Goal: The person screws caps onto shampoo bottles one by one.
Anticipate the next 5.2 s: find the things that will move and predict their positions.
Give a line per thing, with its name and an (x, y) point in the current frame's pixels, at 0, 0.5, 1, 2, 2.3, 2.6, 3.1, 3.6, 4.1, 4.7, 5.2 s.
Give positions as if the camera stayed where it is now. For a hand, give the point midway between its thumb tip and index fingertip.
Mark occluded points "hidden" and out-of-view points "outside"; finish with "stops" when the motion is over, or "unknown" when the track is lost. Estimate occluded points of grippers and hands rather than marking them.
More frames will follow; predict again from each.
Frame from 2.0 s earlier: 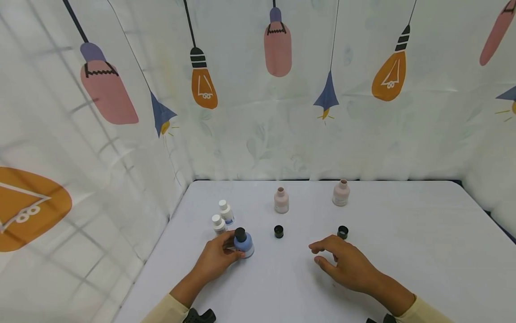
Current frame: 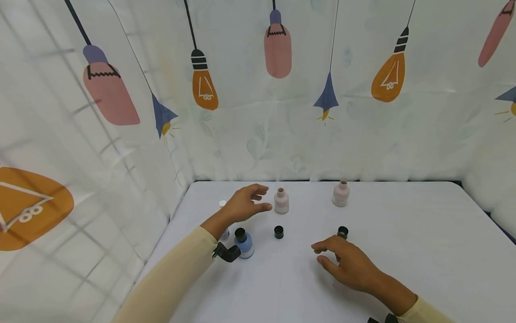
pale pink bottle: (281, 202) (281, 202) (281, 202) (282, 202) (282, 202) (282, 203) (287, 198) (289, 198) (286, 209) (288, 233) (287, 251)
left hand: (262, 200) (268, 200) (271, 201) (275, 200) (275, 201) (275, 202) (280, 198) (280, 196) (279, 207) (281, 233) (280, 253)

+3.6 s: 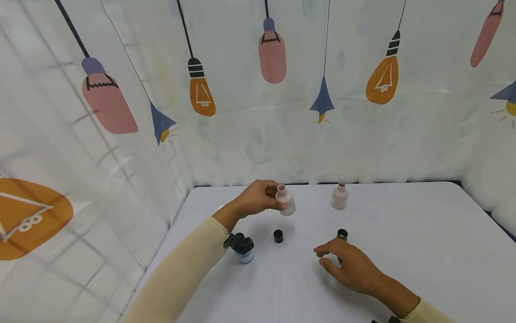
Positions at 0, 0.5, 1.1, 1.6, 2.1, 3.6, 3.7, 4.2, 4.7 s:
pale pink bottle: (285, 201) (282, 212) (284, 236) (284, 255) (284, 272) (283, 276) stops
left hand: (278, 199) (276, 210) (278, 236) (278, 256) (278, 271) (276, 276) stops
right hand: (312, 260) (312, 259) (311, 255) (311, 253) (309, 252) (296, 247) (295, 246) (288, 242) (282, 240)

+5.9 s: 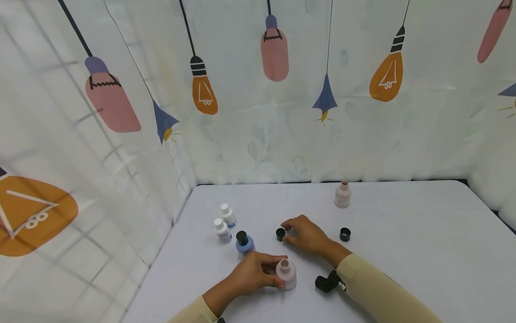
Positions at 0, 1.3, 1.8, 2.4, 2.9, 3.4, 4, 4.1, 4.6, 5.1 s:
black screw cap: (281, 234) (293, 243) (295, 252) (295, 258) (295, 258) (288, 258) (283, 262) stops
right hand: (275, 236) (284, 248) (289, 258) (288, 264) (286, 263) (279, 263) (274, 266) stops

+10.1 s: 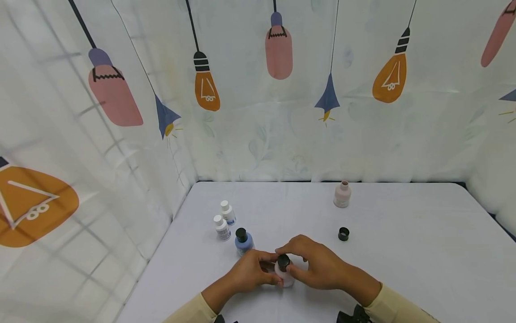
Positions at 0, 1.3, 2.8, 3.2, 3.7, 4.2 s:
pale pink bottle: (285, 275) (285, 275) (285, 275) (285, 274) (285, 259) (285, 246)
black screw cap: (284, 261) (284, 261) (284, 262) (284, 261) (284, 248) (285, 234)
left hand: (276, 274) (277, 274) (275, 274) (277, 272) (279, 259) (278, 243)
right hand: (273, 263) (274, 264) (276, 265) (276, 263) (285, 250) (295, 247)

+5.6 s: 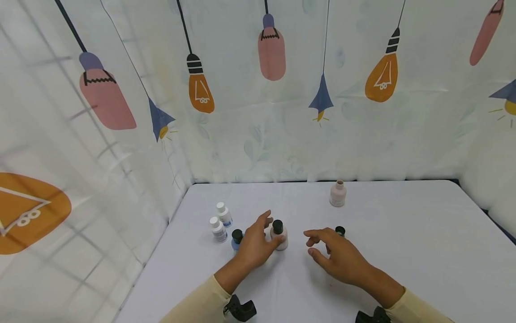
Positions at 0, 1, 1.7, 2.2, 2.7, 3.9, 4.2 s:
left hand: (270, 226) (300, 208) (316, 201) (323, 200) (326, 196) (331, 194) (331, 193)
right hand: (300, 246) (318, 244) (333, 243) (337, 243) (342, 242) (350, 243) (352, 243)

